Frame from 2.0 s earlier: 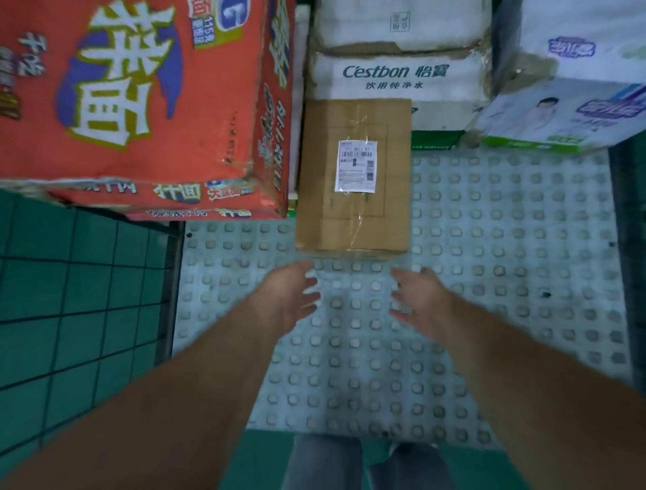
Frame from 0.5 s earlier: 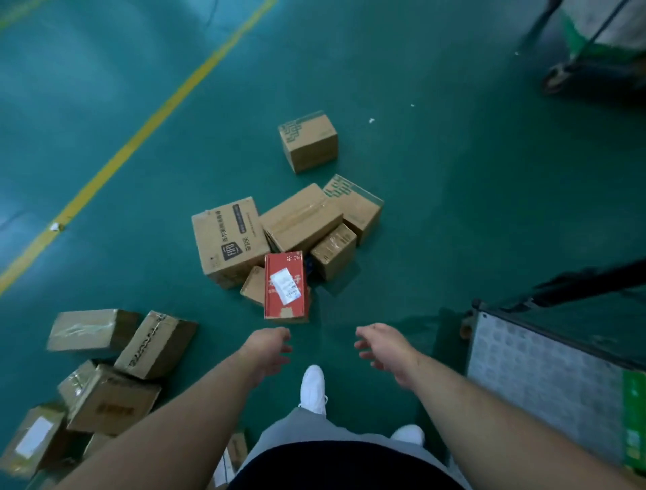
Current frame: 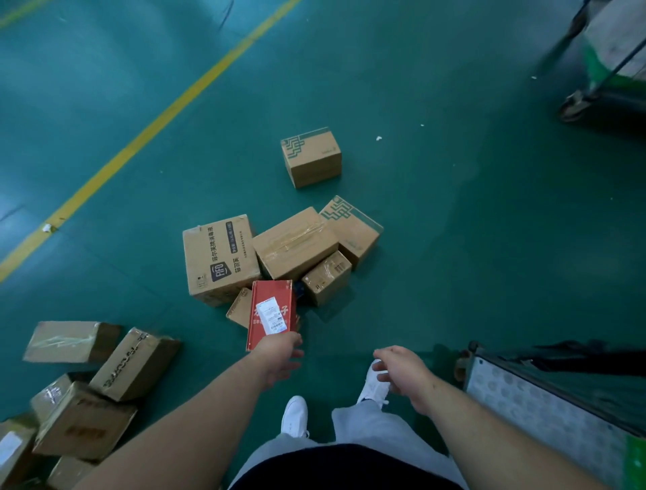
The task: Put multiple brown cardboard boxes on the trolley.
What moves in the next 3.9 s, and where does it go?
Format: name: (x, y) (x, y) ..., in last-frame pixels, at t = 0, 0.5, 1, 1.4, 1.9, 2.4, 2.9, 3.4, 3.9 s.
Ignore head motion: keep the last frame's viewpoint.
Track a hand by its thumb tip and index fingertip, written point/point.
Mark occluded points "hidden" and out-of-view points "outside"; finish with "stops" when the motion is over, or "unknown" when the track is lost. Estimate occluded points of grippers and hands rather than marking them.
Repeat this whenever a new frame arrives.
brown cardboard box with green print: (296, 243) (296, 243) (296, 243) (294, 242) (296, 247) (327, 204) (398, 251) (481, 482) outside
left hand: (301, 339)/(295, 343) (293, 281)/(294, 291) (269, 239)/(276, 242) (271, 244)/(263, 254) (274, 237)/(265, 242) (294, 198)/(284, 193) (373, 198)/(379, 191) (570, 393)/(551, 417) outside
right hand: (378, 352)/(375, 360) (381, 263)/(380, 270) (354, 232)/(355, 240) (329, 225)/(332, 222) (322, 228)/(326, 226) (365, 190)/(371, 188) (440, 253)/(480, 265) outside outside

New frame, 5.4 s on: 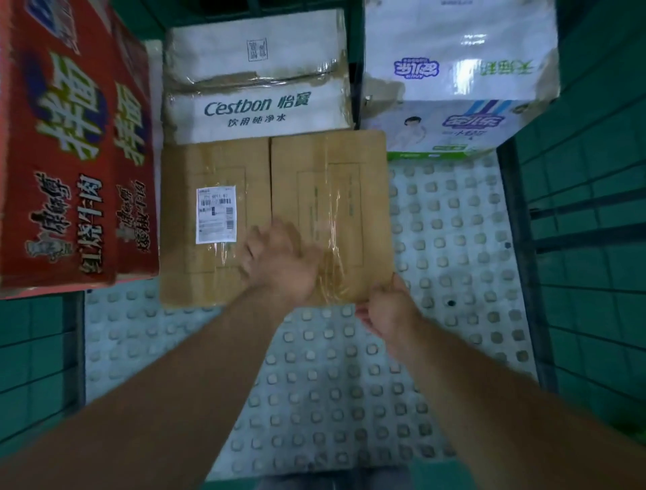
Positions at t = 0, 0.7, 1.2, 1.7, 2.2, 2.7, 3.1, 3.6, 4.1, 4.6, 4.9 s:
left hand: (317, 242)/(285, 220) (297, 328)/(271, 290) outside unknown
right hand: (379, 288)/(375, 281) (361, 342)/(379, 320) outside unknown

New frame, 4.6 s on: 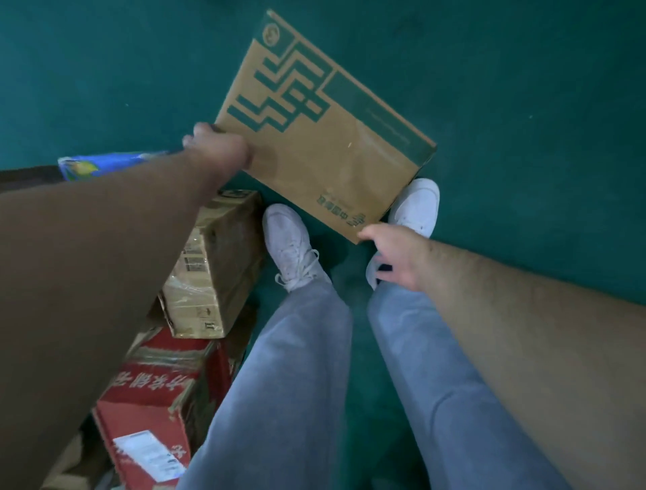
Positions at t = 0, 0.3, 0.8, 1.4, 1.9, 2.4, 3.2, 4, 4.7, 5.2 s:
brown cardboard box with green print: (325, 126) (351, 127) outside outside outside outside outside outside outside outside
left hand: (240, 154)/(218, 139) (254, 151)/(230, 115) unknown
right hand: (360, 238)/(366, 233) (415, 233)/(418, 219) unknown

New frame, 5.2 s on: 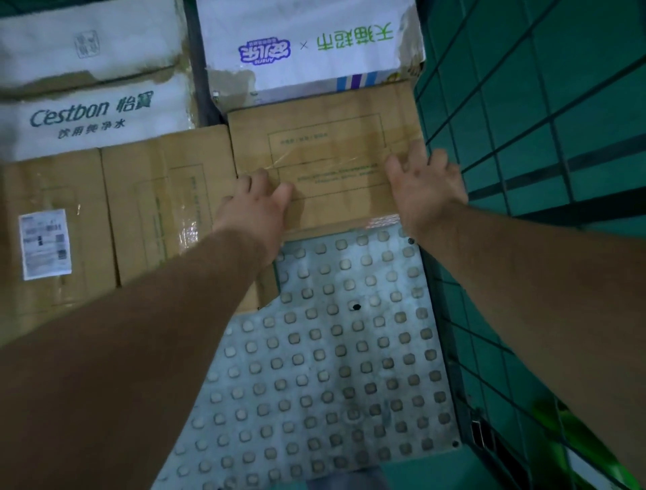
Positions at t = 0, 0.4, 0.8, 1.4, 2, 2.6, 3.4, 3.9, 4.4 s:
brown cardboard box with green print: (325, 160) (338, 166) stops
left hand: (278, 242)/(287, 189) (241, 439)/(239, 424) outside unknown
right hand: (423, 228)/(406, 169) (330, 377)/(341, 360) outside unknown

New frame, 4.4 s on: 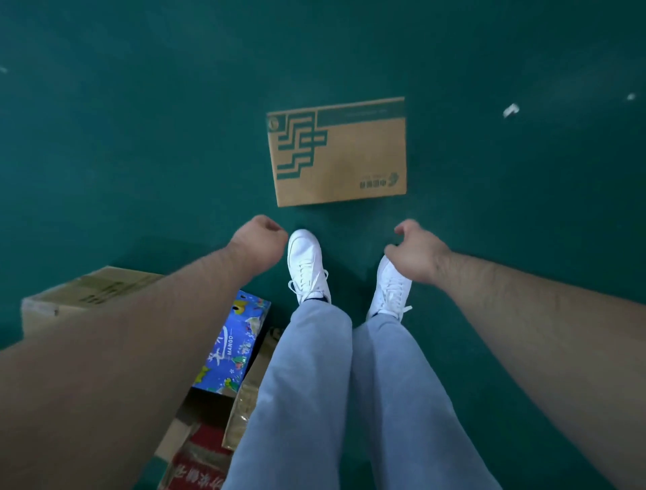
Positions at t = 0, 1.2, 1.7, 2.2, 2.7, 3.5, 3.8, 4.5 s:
brown cardboard box with green print: (338, 152) (318, 207) outside hidden hidden outside outside outside
left hand: (280, 234)/(280, 231) (230, 243)/(186, 203) unknown
right hand: (391, 242)/(399, 227) (425, 165)/(416, 112) unknown

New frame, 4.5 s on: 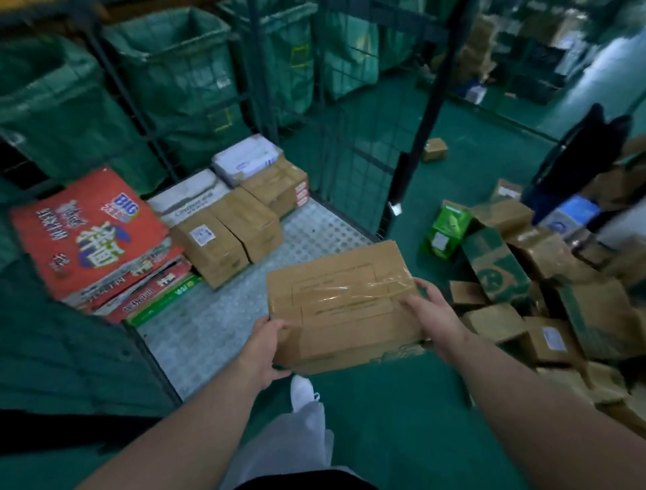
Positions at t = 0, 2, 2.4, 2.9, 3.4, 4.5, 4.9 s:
brown cardboard box with green print: (345, 306) (301, 206) (300, 207) (303, 207) (303, 207) hidden hidden
left hand: (292, 325)/(289, 318) (290, 207)/(285, 216) (291, 212)/(292, 213) (302, 212)/(305, 214) (359, 238)/(358, 244) outside outside
right hand: (400, 294)/(408, 280) (320, 191)/(320, 189) (320, 194)/(328, 191) (320, 226)/(321, 230) (393, 255)/(391, 263) outside outside

